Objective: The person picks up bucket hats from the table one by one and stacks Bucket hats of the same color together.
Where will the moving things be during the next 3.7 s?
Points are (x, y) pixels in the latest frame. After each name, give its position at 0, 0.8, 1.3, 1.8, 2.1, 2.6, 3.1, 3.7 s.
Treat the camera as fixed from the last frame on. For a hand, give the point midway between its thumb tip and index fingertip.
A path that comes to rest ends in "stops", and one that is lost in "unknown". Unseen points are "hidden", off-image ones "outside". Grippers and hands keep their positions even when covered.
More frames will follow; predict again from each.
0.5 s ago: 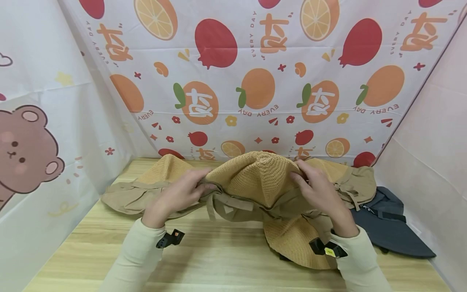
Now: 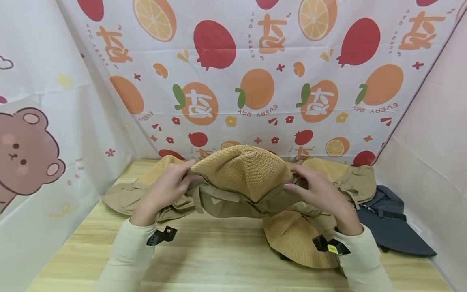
khaki bucket hat with straw-colored crown: (244, 182) (237, 179) (235, 182) (232, 185) (230, 186) (227, 191) (221, 189) (193, 169)
left hand: (190, 174) (174, 177) (174, 176) (170, 181) (168, 184) (162, 186) (155, 184) (126, 164)
right hand: (272, 178) (279, 176) (279, 181) (278, 182) (276, 182) (274, 189) (267, 187) (237, 162)

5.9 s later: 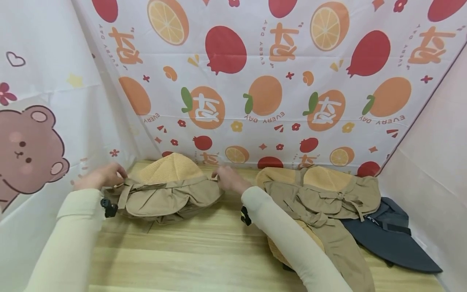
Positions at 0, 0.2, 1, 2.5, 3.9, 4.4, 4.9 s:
khaki bucket hat with straw-colored crown: (323, 237) (323, 237) (323, 237) (323, 237) (323, 237) (323, 237) (338, 227)
right hand: (202, 179) (190, 178) (173, 186) (174, 189) (257, 194) (285, 197) (294, 194)

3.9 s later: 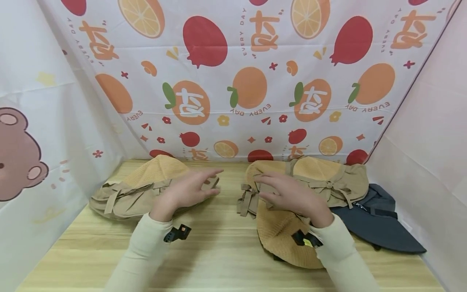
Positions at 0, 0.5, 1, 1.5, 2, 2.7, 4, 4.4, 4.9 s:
khaki bucket hat with straw-colored crown: (296, 225) (296, 225) (307, 221) (308, 219) (308, 219) (284, 204) (271, 184) stops
left hand: (209, 181) (240, 200) (249, 205) (255, 201) (258, 191) (228, 167) (211, 167) (212, 171) (210, 182)
right hand: (244, 189) (271, 191) (279, 188) (281, 188) (284, 189) (282, 198) (295, 198) (300, 195) (301, 194)

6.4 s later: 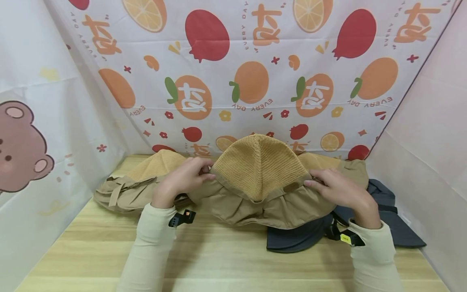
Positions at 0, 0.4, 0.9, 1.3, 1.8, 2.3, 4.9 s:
khaki bucket hat with straw-colored crown: (259, 183) (258, 183) (254, 181) (242, 178) (214, 174) (182, 166) (162, 175)
left hand: (201, 178) (201, 178) (197, 175) (184, 170) (158, 160) (123, 155) (121, 161)
right hand: (298, 187) (297, 187) (295, 183) (282, 177) (257, 164) (227, 153) (191, 165)

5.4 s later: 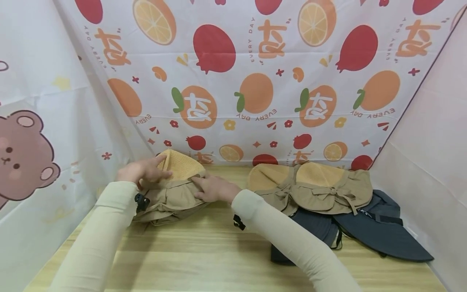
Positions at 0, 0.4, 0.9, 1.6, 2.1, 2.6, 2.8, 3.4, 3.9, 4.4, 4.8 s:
khaki bucket hat with straw-colored crown: (175, 182) (175, 184) (174, 185) (165, 187) stops
khaki bucket hat with straw-colored crown: (271, 187) (271, 187) (271, 187) (271, 187) (271, 187) (271, 187) (271, 187) (281, 189) (277, 184) (269, 183) (272, 176)
left hand: (156, 163) (154, 165) (155, 168) (176, 162) (213, 177) (235, 187) (236, 195) (244, 197) (233, 190) (226, 182) (226, 174)
right hand: (178, 186) (180, 187) (181, 189) (209, 184) (259, 184) (280, 179) (281, 179) stops

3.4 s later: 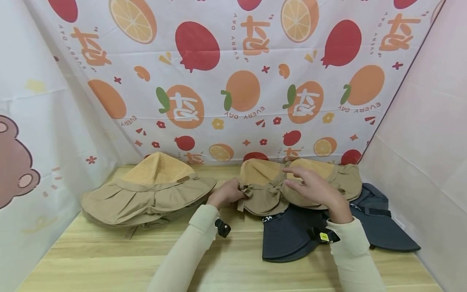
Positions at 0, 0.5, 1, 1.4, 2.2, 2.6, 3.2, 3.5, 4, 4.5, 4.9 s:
khaki bucket hat with straw-colored crown: (262, 187) (257, 182) (249, 181) (247, 174) (244, 182) (243, 191) (250, 195) (252, 195) (250, 196) (246, 197) (244, 196)
left hand: (234, 197) (223, 190) (215, 182) (214, 174) (201, 171) (197, 180) (195, 182) (196, 181) (192, 186) (190, 192) (190, 192)
right hand: (271, 177) (272, 177) (272, 178) (272, 177) (277, 172) (277, 174) (276, 183) (279, 189) stops

